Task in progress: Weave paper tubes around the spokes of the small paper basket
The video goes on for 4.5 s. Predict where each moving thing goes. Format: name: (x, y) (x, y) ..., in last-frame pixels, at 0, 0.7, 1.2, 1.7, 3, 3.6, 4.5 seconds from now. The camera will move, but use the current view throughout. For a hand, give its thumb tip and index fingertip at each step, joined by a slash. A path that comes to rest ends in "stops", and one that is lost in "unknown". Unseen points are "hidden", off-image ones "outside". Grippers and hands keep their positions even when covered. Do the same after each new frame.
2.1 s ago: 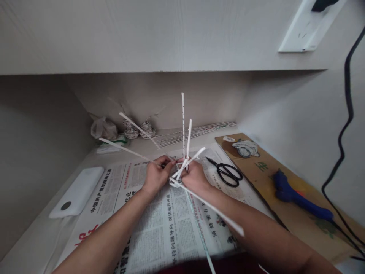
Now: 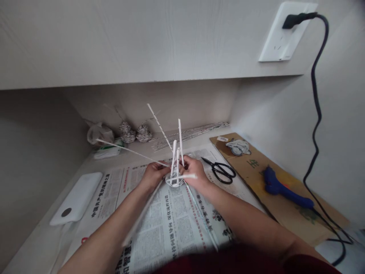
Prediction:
left hand: (175, 168)/(173, 169) (175, 165)/(173, 167) (174, 164)/(172, 162) (172, 164)/(173, 163) (175, 164)/(174, 165) (170, 160)/(169, 161) (173, 163)/(171, 163)
right hand: (177, 165)/(176, 164) (177, 160)/(178, 157) (176, 165)/(176, 161) (176, 164)/(178, 162) (179, 166)/(178, 164) (178, 160)/(179, 160) unknown

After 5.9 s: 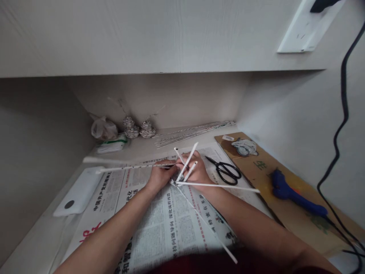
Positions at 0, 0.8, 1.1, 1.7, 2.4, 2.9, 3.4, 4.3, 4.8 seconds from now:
left hand: (179, 166)/(180, 165) (178, 164)/(176, 164) (177, 162)/(174, 162) (177, 161)/(175, 162) (176, 162)/(176, 161) (175, 161)/(177, 162) (174, 160)/(175, 163) (175, 160)/(175, 165) (169, 170)/(173, 160)
right hand: (178, 164)/(175, 166) (182, 156)/(181, 156) (182, 155)/(181, 155) (182, 157)/(187, 154) (178, 160)/(178, 161) (180, 166)/(176, 163) (179, 167)/(178, 163) (177, 168)/(178, 167) (182, 168)/(180, 165)

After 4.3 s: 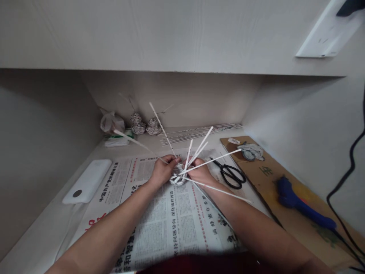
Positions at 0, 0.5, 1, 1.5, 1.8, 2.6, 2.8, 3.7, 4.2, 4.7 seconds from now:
small woven paper basket with spokes: (179, 175) (180, 173) (178, 180) (179, 179) (180, 179) (179, 181) (178, 182) (172, 168) (176, 174) (178, 178)
left hand: (180, 159)/(180, 164) (175, 168)/(179, 159) (180, 172)/(178, 171) (180, 169)/(180, 168) (181, 168)/(182, 169) (188, 173)/(185, 172) (188, 173)/(185, 172) (177, 159)/(175, 157) (181, 163)/(179, 164) (181, 170)/(178, 170)
right hand: (182, 167)/(183, 166) (186, 168)/(185, 165) (180, 175)/(181, 171) (183, 170)/(184, 168) (184, 171)/(182, 167) (181, 164)/(179, 165) (181, 162)/(180, 161) (183, 162)/(180, 160) (183, 159)/(180, 158) (181, 168)/(170, 167)

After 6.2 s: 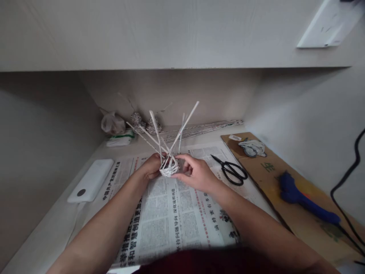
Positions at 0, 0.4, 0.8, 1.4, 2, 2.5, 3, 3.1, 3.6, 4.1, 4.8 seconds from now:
small woven paper basket with spokes: (169, 166) (169, 175) (171, 175) (171, 174) (171, 169) (167, 162) (171, 167) (171, 166) (162, 160) (163, 162) (174, 178)
blue hot glue gun: (303, 199) (303, 199) (303, 199) (303, 199) (303, 199) (303, 199) (303, 199) (303, 199) (303, 199) (303, 199) (282, 193)
left hand: (175, 163)/(172, 162) (175, 168)/(176, 165) (176, 164)/(176, 163) (176, 162)/(173, 161) (176, 160)/(172, 159) (170, 155)/(167, 155) (173, 159)/(172, 157) (173, 159)/(172, 157) (164, 154)/(162, 153) (165, 156)/(162, 155) (178, 169)/(178, 167)
right hand: (173, 177)/(175, 159) (172, 187)/(176, 182) (170, 184)/(174, 180) (169, 181)/(177, 180) (171, 176)/(172, 170) (184, 159)/(182, 162) (186, 161)/(184, 163) (185, 161)/(184, 163) (185, 163)/(184, 164) (243, 183)/(238, 178) (274, 199)/(271, 193)

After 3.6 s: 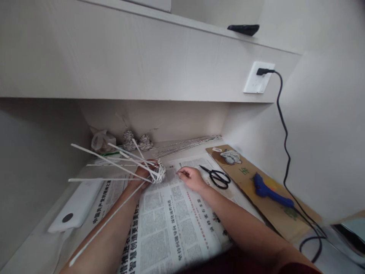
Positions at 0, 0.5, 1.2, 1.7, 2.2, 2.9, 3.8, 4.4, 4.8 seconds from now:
small woven paper basket with spokes: (158, 172) (159, 174) (171, 188) (172, 194) (173, 195) (171, 194) (169, 189) (162, 173) (156, 168)
blue hot glue gun: (269, 192) (269, 192) (254, 188) (214, 194) (212, 194) (209, 194) (216, 194) (250, 175) (247, 176)
left hand: (160, 166)/(157, 166) (161, 168)/(158, 168) (174, 178)/(174, 177) (179, 183)/(178, 182) (178, 183)/(179, 182) (178, 183)/(178, 182) (175, 178)/(175, 176) (163, 166)/(162, 165) (155, 161)/(154, 160)
right hand: (178, 174)/(177, 175) (228, 185)/(224, 182) (250, 194)/(248, 191) (213, 206)/(211, 208) (211, 204)/(209, 207) (210, 205)/(211, 210) (217, 203)/(217, 207) (254, 181)/(252, 170) (240, 175)/(244, 173)

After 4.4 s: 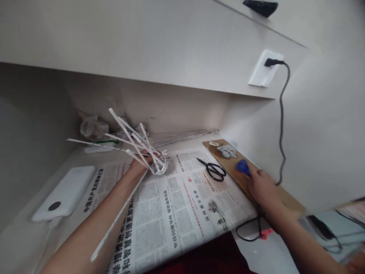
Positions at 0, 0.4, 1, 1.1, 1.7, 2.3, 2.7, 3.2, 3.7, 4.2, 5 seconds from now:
small woven paper basket with spokes: (159, 164) (153, 158) (144, 154) (144, 155) (142, 155) (143, 155) (142, 155) (142, 156) (144, 156) (147, 155) (148, 155)
left hand: (161, 156)/(159, 155) (153, 151)/(151, 150) (142, 147)/(140, 147) (143, 148)/(141, 147) (140, 148)/(140, 147) (142, 147)/(140, 148) (142, 147)/(141, 148) (143, 147)/(141, 148) (144, 147)/(141, 148) (145, 147)/(143, 148) (146, 148)/(145, 149)
right hand: (249, 175)/(248, 164) (236, 168)/(240, 167) (163, 146)/(162, 146) (163, 147)/(162, 147) (161, 138)/(157, 139) (162, 139)/(156, 142) (162, 141)/(159, 145) (162, 141)/(159, 144) (162, 142)/(160, 146) (159, 143)/(159, 147) (159, 145)/(158, 148)

